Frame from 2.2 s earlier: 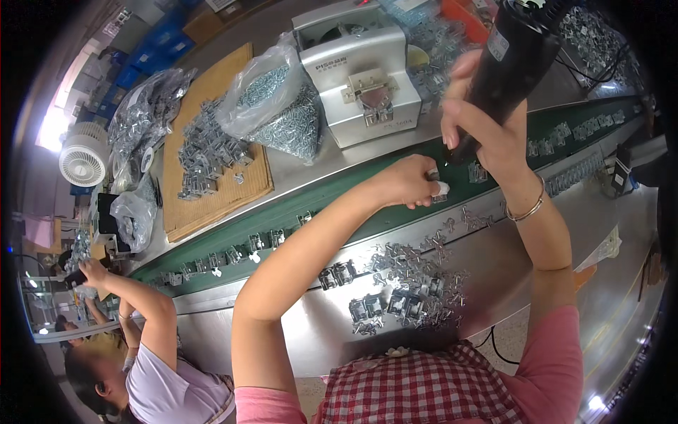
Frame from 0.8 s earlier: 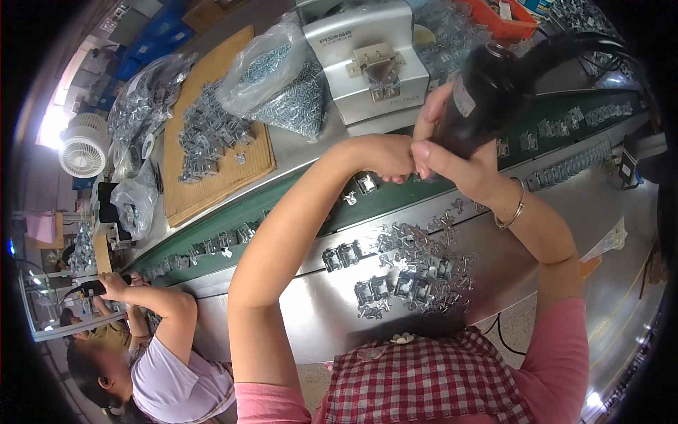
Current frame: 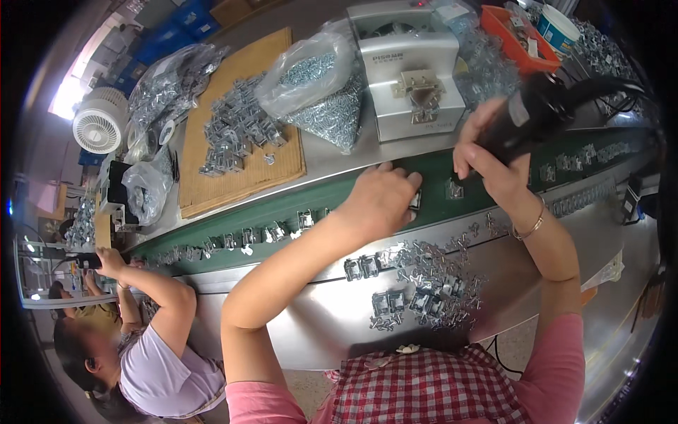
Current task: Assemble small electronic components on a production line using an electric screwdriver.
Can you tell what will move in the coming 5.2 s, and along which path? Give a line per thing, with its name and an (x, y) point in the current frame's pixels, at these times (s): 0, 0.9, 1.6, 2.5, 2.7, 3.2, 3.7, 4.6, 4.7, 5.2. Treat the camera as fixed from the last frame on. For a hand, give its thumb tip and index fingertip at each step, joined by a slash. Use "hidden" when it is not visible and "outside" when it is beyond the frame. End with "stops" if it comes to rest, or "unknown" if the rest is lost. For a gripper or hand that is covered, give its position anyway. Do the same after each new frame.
black electric screwdriver: (523, 120) (516, 99) (514, 134) (491, 166) (493, 246) (534, 87) (509, 75) (515, 119) (517, 118) (507, 154)
small metal bracket: (414, 200) (430, 197) (433, 199) (430, 189) (444, 183) (457, 193) (457, 193) hidden hidden hidden
small metal bracket: hidden (384, 200) (384, 200) (384, 200) (384, 200) (384, 200) (384, 200) (436, 192) stops
left hand: (404, 218)/(402, 190) (439, 195)/(429, 190) (433, 196)/(423, 207) (430, 189)/(428, 191) (441, 188)/(435, 181) (403, 216)/(399, 193) (406, 212)/(408, 199) (440, 188)/(427, 192) (439, 189)/(426, 198) (432, 188)/(429, 195)
right hand: (469, 146)/(483, 116) (454, 128)/(462, 68) (446, 169)/(453, 121) (428, 187)/(443, 156) (439, 222)/(456, 202) (461, 91)/(481, 46) (444, 101)/(458, 43) (448, 157)/(457, 103) (448, 155)/(457, 104) (443, 173)/(454, 143)

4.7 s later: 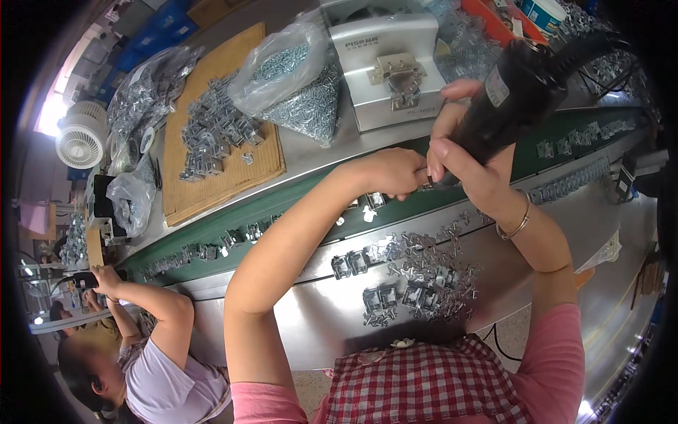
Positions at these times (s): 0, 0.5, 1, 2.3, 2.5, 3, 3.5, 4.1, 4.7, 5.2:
black electric screwdriver: (509, 102) (498, 140) (541, 164) (507, 121) (516, 127) (508, 117) (503, 114) (486, 248) (516, 83) (486, 45)
small metal bracket: (426, 181) (427, 179) (439, 176) hidden hidden hidden hidden hidden hidden hidden
small metal bracket: (376, 198) (376, 198) (376, 198) (424, 189) (424, 189) (427, 184) (430, 181) (437, 175) (457, 181) (457, 181)
left hand: (428, 177)/(416, 188) (421, 177)/(418, 184) (400, 196)/(396, 165) (429, 189)/(415, 185) (428, 186)/(416, 193) (416, 183)/(413, 194) (434, 175)/(417, 186) (436, 176)/(429, 179) (399, 197)/(397, 177) (407, 203)/(405, 192)
right hand: (436, 144)/(443, 90) (432, 162)/(442, 131) (463, 158)/(490, 130) (442, 157)/(447, 92) (441, 160)/(451, 99) (438, 149)/(447, 106) (440, 145)/(450, 105) (432, 215)/(451, 197) (438, 101)/(452, 67) (418, 87)/(427, 44)

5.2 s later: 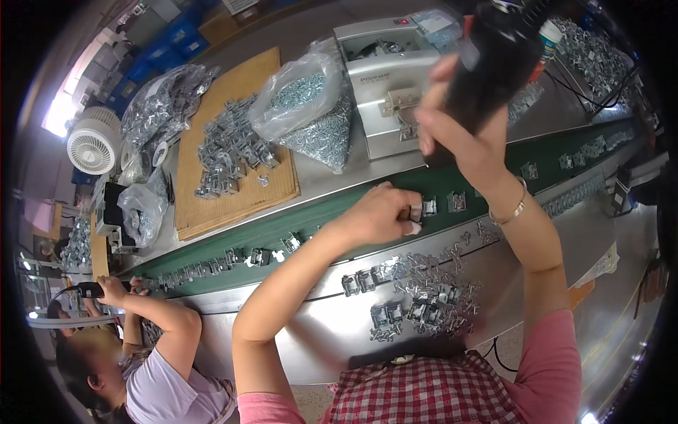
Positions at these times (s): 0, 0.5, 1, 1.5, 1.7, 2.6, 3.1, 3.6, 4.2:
black electric screwdriver: (485, 74) (519, 121) (526, 123) (493, 140) (485, 233) (437, 36) (501, 102) (510, 137) (503, 137)
small metal bracket: (429, 206) (438, 209) (444, 200) (430, 198) (435, 198) (455, 198) (455, 198) hidden hidden
small metal bracket: hidden (397, 214) (397, 214) (397, 214) (397, 214) (397, 214) (429, 207) (429, 205) (431, 202)
left hand: (409, 226)/(408, 215) (438, 204)/(430, 204) (443, 196)/(432, 207) (419, 199)/(426, 205) (421, 200)/(422, 199) (401, 227)/(406, 214) (433, 210)/(428, 208) (427, 206)/(429, 200) (417, 203)/(419, 210)
right hand: (423, 115)/(431, 75) (467, 155)/(474, 117) (467, 160)/(475, 118) (439, 172)/(451, 140) (425, 218)/(440, 195) (389, 73)/(398, 46) (451, 138)/(457, 101) (448, 175)/(456, 135) (444, 172)/(454, 138)

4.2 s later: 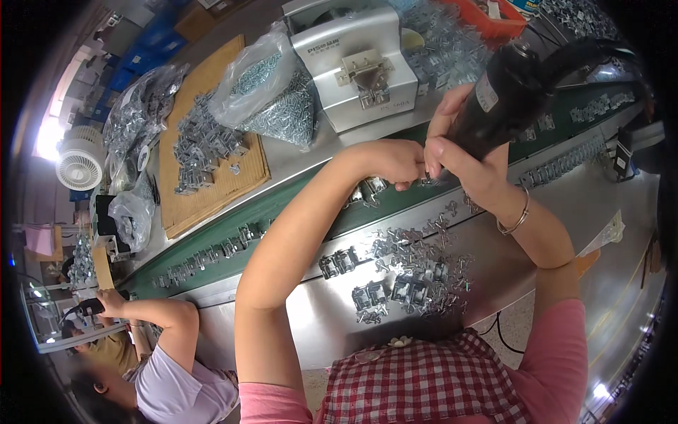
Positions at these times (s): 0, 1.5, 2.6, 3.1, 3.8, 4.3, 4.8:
black electric screwdriver: (498, 104) outside (507, 115) (491, 158) (484, 64) (440, 39) (490, 70)
small metal bracket: (427, 176) (457, 171) hidden hidden hidden hidden hidden
small metal bracket: (376, 184) (376, 184) (432, 183) (423, 176) (454, 172) stops
small metal bracket: hidden hidden (379, 189) (379, 189) (379, 189) (379, 189) (422, 175)
left hand: (413, 177)/(415, 185) (407, 198)/(406, 186) (425, 181)/(423, 188) (419, 176)/(426, 177) (409, 192)/(402, 168) (407, 200)/(411, 186) (415, 183)/(414, 177)
right hand: (434, 144)/(443, 107) (360, 39)/(361, 4) (438, 148)/(451, 103) (427, 173)/(444, 140) (414, 104)/(421, 72) (383, 86)/(389, 46) (429, 114)/(436, 74)

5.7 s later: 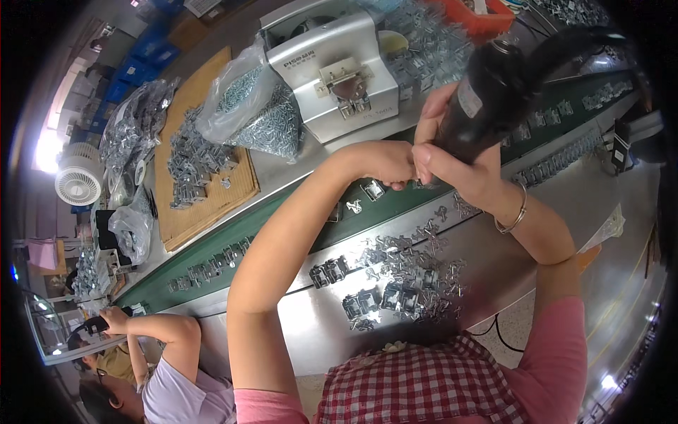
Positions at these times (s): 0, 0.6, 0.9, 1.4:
black electric screwdriver: (481, 106) (498, 215) (465, 84) (415, 15)
small metal bracket: (420, 180) (419, 174) (444, 172) (444, 172)
left hand: (413, 176)/(420, 186) (420, 161)/(405, 155) (404, 202)/(398, 173) (395, 204)/(400, 189)
right hand: (419, 148)/(430, 107) (429, 205)/(446, 179) (416, 126)/(422, 95) (358, 74)/(363, 34)

